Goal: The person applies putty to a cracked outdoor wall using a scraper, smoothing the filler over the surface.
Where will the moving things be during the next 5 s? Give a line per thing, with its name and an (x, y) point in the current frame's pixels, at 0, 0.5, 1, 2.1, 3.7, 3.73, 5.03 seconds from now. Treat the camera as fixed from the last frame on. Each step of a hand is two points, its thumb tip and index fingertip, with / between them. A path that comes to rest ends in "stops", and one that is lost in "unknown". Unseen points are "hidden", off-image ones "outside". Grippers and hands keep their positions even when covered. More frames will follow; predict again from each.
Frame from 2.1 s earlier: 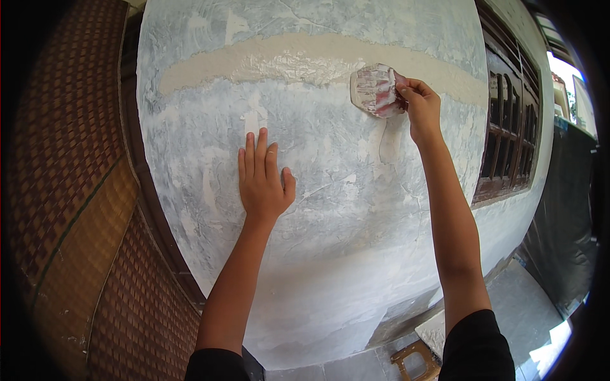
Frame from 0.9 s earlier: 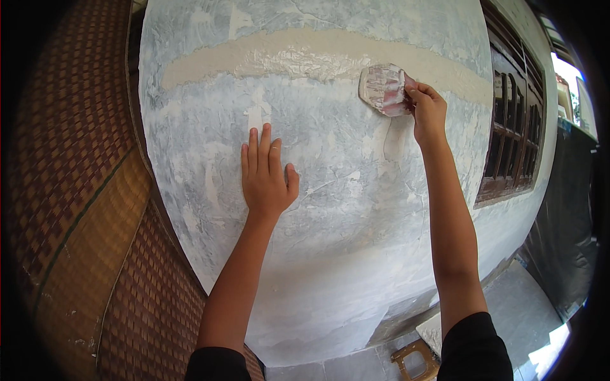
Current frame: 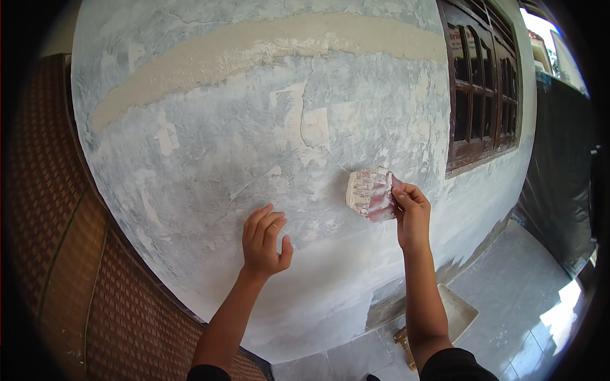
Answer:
putty-covered red plastic scraper: (372, 193) (425, 272) (438, 313) (426, 308) stops
left hand: (285, 236)/(285, 222) (389, 300)/(389, 299) (399, 329)/(403, 325) (397, 339)/(397, 335) (389, 349)/(387, 346) (389, 349)/(387, 345) (383, 355)/(381, 352)
right hand: (397, 190)/(396, 188) (440, 272)/(441, 272) (444, 314)/(445, 312) (431, 308)/(431, 306) (436, 311)/(434, 310) stops

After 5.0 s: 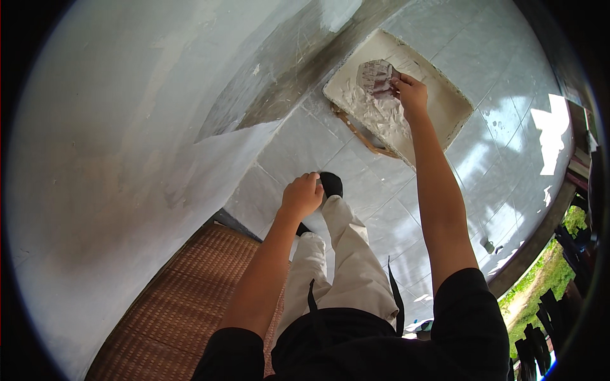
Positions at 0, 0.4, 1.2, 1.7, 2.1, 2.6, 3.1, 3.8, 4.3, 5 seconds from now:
left hand: (318, 186)/(315, 178) (315, 175)/(313, 165) unknown
right hand: (393, 79)/(390, 76) (404, 95)/(401, 88) unknown

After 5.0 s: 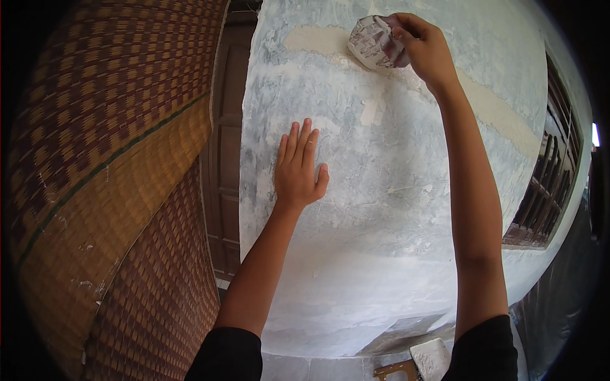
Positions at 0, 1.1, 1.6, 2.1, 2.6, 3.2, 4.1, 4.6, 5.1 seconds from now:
putty-covered red plastic scraper: (377, 42) (364, 32) (371, 32) (373, 42) (351, 42) (348, 39) (385, 40) (397, 49) (395, 51)
right hand: (398, 27)/(391, 19) (362, 10)/(359, 14) (369, 8)/(366, 11) (374, 15)/(369, 11) (354, 15)/(350, 18) (345, 11)/(342, 14) (388, 20)/(384, 20) (403, 28)/(394, 20) (401, 32)/(390, 24)

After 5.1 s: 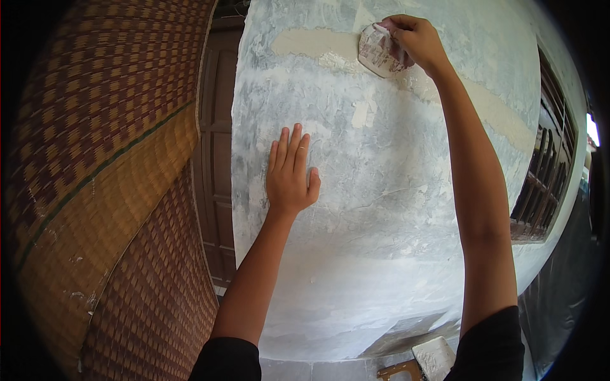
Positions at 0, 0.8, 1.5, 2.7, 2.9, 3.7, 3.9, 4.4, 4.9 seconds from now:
putty-covered red plastic scraper: (384, 50) (426, 77) (448, 264) (425, 372) (426, 363) (417, 354) (415, 355) (418, 359) (424, 362)
left hand: (310, 168)/(306, 135) (309, 169)/(304, 136) (404, 289)/(409, 288) (403, 365)/(406, 364) (400, 361)/(403, 360) (391, 364)/(393, 364) (392, 367)/(394, 365) (388, 370)/(390, 369) (387, 371)/(389, 370)
right hand: (390, 30)/(379, 23) (441, 59)/(432, 53) (464, 260)/(460, 255) (430, 372)/(430, 371) (431, 364)/(432, 363) (423, 352)/(422, 352) (422, 353)/(419, 352) (424, 355)/(423, 353) (430, 362)/(430, 362)

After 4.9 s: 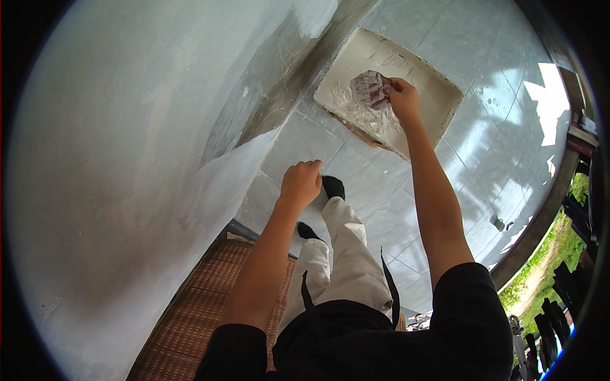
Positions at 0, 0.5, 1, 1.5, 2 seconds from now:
putty-covered red plastic scraper: (371, 90) (378, 68) hidden hidden hidden
left hand: (314, 174)/(317, 166) (303, 172)/(307, 161) (75, 269)/(56, 266) unknown
right hand: (383, 87)/(383, 82) (396, 93)/(398, 83) unknown

